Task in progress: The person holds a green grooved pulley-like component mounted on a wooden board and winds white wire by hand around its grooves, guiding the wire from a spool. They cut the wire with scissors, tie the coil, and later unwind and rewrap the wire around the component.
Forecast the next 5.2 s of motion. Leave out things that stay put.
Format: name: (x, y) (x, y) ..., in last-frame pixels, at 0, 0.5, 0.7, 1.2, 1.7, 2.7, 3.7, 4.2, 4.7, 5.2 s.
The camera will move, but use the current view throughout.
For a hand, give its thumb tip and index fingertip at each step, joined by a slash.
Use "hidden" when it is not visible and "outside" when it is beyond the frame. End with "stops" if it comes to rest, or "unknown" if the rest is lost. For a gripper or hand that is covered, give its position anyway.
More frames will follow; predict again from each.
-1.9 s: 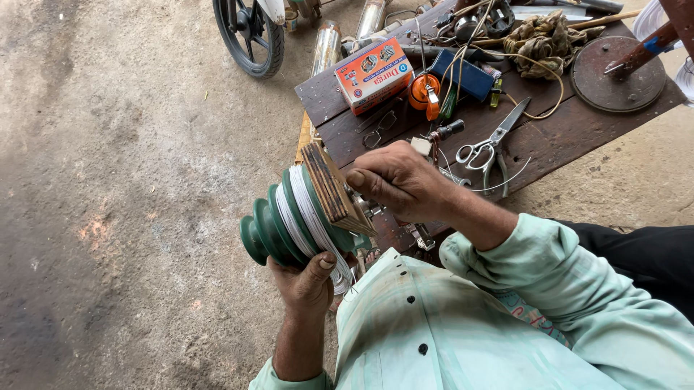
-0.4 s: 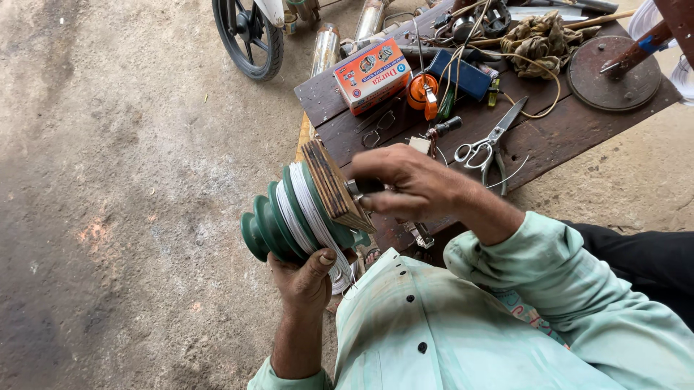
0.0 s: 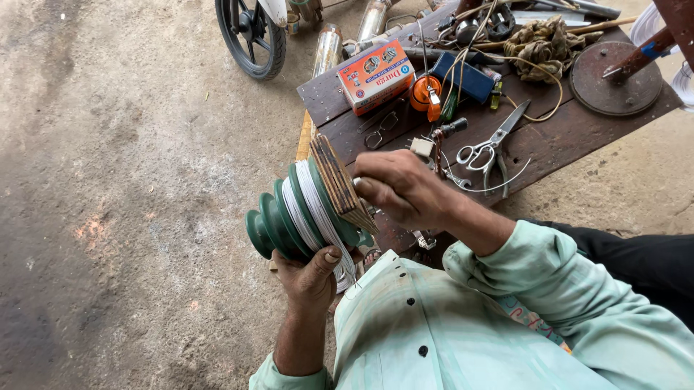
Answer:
green stepped winding form on wooden board: (300, 211) (297, 212) (297, 212) (284, 218) (277, 223) (287, 216) (283, 217) (294, 210) (304, 206) (307, 206)
bundle of coiled white wire: (310, 212) (305, 212) (305, 213) (293, 219) (300, 243) (310, 232) (305, 225) (316, 222) (326, 214) (327, 214)
steel open-ended wrench: (453, 178) (453, 178) (453, 178) (453, 178) (453, 178) (456, 183) (487, 210) (432, 225) (374, 220) (350, 128)
left hand: (334, 250)/(320, 217) (330, 253)/(303, 216) (331, 254)/(307, 218) (317, 253)/(287, 210) (313, 256)/(296, 215) (322, 251)/(303, 208) (324, 253)/(302, 205) (315, 241)/(301, 204) (326, 238)/(311, 208) (329, 235)/(311, 206)
right hand: (363, 189)/(364, 194) (358, 182)/(360, 188) (357, 177)/(361, 186) (367, 186)/(369, 198) (454, 196)/(458, 190) (451, 206)/(459, 197) (505, 215)/(502, 218) (446, 249)/(466, 246) (377, 228)/(389, 220) (321, 60)/(306, 62)

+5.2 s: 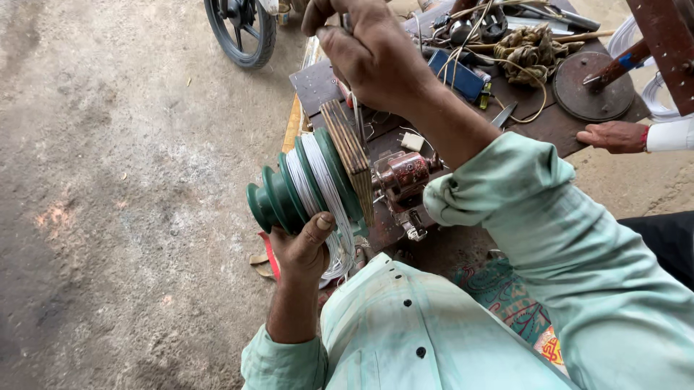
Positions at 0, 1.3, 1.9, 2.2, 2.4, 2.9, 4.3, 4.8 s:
green stepped winding form on wooden board: (304, 186) (309, 183) (321, 181) (330, 175) (328, 178) (329, 158) (286, 195) (286, 195)
bundle of coiled white wire: (323, 195) (321, 199) (333, 201) (328, 202) (323, 201) (278, 208) (158, 355) (93, 291)
steel open-ended wrench: (356, 103) (441, 183) (438, 188) (438, 188) (438, 188) (438, 188) hidden hidden
long strand of white wire: (380, 173) hidden hidden hidden hidden hidden hidden (261, 284)
left hand: (325, 216)/(307, 187) (307, 197)/(292, 160) (315, 174)/(321, 157) (325, 169)/(337, 151) (329, 162)/(340, 139) (299, 160)/(305, 159) (125, 389)/(124, 361) (24, 298)/(26, 278)
right hand: (331, 32)/(315, 32) (440, 183)/(447, 166) (359, 274)/(358, 227) (331, 260)/(324, 251) (328, 259)/(319, 258) (298, 266)/(287, 253) (294, 336)/(308, 282) (256, 277)/(266, 273)

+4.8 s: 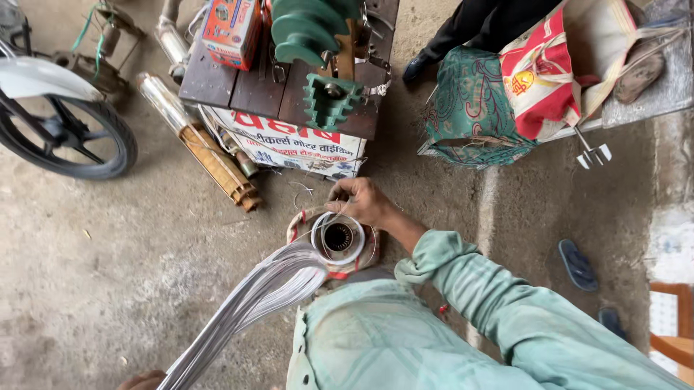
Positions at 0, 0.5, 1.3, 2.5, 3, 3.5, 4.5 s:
bundle of coiled white wire: (247, 305) (256, 215) outside outside outside outside outside
long strand of white wire: (338, 214) (379, 204) (378, 186) outside outside (361, 50) (327, 81)
left hand: (207, 357)/(189, 348) (233, 261)/(214, 228) outside outside outside outside outside
right hand: (330, 209)/(333, 203) (393, 188)/(394, 181) (447, 138)/(459, 127) outside outside (389, 22)/outside outside

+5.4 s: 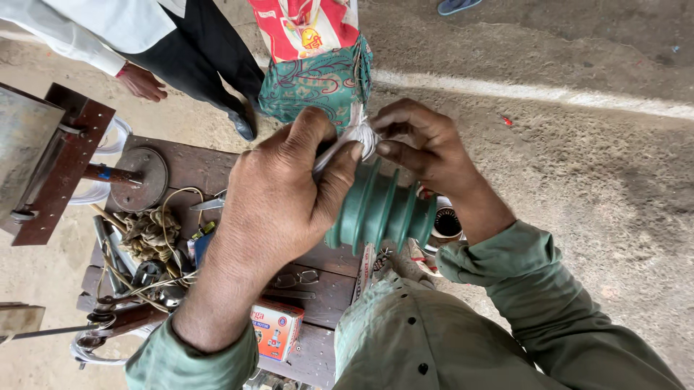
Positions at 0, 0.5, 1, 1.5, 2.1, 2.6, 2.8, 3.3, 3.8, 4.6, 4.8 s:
bundle of coiled white wire: (349, 141) (349, 132) (331, 117) (336, 139) (334, 136) (339, 125) stops
long strand of white wire: (426, 204) (426, 212) (401, 157) (366, 131) (367, 240) (357, 203) (369, 180) (369, 193) (379, 175) (373, 176) (368, 183)
left hand: (354, 148)/(324, 140) (360, 139)/(335, 139) (360, 138)/(331, 131) (369, 127)/(326, 150) (357, 127)/(342, 129) (372, 114)/(329, 136) (367, 116)/(334, 133) (373, 113)/(334, 138) stops
right hand: (383, 147)/(379, 129) (374, 142)/(380, 136) (347, 124)/(339, 108) (389, 160)/(375, 143) (369, 252)/(368, 247) (383, 179)/(409, 169) (406, 137)/(416, 138) (366, 283)/(377, 283) (388, 212)/(396, 222) (388, 214)/(397, 222) (362, 280)/(372, 278)

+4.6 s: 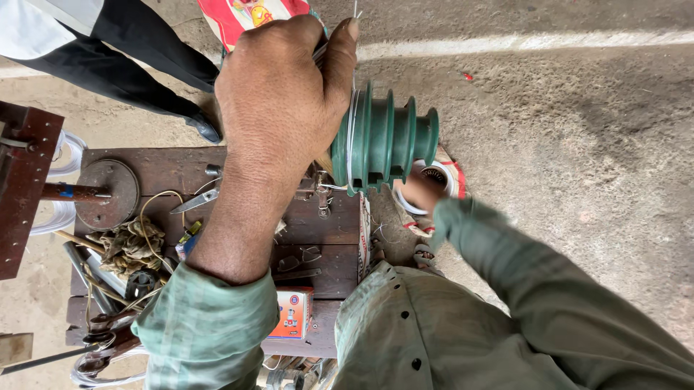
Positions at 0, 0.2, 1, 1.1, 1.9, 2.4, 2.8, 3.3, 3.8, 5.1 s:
bundle of coiled white wire: (321, 51) (321, 51) (322, 55) (320, 55) (323, 59) (331, 51) (337, 44) (353, 52) (353, 58) (344, 63)
left hand: (351, 26)/(315, 66) (351, 26)/(315, 66) (350, 30)/(318, 64) (350, 34)/(321, 61) (350, 37)/(318, 69) (350, 41)/(320, 73) (361, 27)/(329, 57) (356, 91)/(331, 42) (350, 96)/(329, 49) (362, 73)/(327, 60)
right hand: (374, 174)/(384, 180) (364, 237)/(373, 233) (382, 88)/(384, 93) (368, 146)/(361, 151) (361, 203)/(376, 192) (380, 126)/(396, 85) (378, 84)/(403, 63) (370, 59)/(380, 46) (390, 63)/(407, 34) (371, 156)/(378, 158)

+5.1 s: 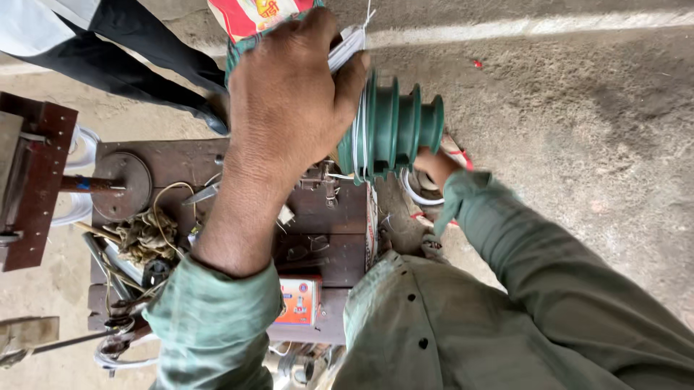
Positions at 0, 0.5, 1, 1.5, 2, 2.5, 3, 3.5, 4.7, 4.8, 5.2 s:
bundle of coiled white wire: (347, 48) (350, 43) (351, 40) (348, 42) (348, 42) (347, 39) (340, 41) stops
long strand of white wire: (360, 135) (364, 135) (366, 133) (364, 130) (363, 133) (364, 130) (366, 130) (368, 127) (370, 126) (370, 125) (366, 118)
left hand: (365, 58)/(330, 45) (366, 50)/(330, 42) (369, 47)/(331, 43) (369, 45)/(329, 46) (368, 42)/(328, 44) (370, 39)/(331, 45) (368, 27)/(330, 48) (369, 23)/(328, 49) (368, 21)/(329, 45) stops
right hand: (377, 145)/(384, 147) (383, 226)/(387, 214) (390, 98)/(381, 102) (386, 211)/(389, 192) (378, 163)/(385, 172) (385, 68)/(423, 51) (368, 201)/(386, 198) (380, 35)/(407, 35) (389, 151)/(386, 160) (374, 193)/(382, 201) (371, 160)/(398, 124)

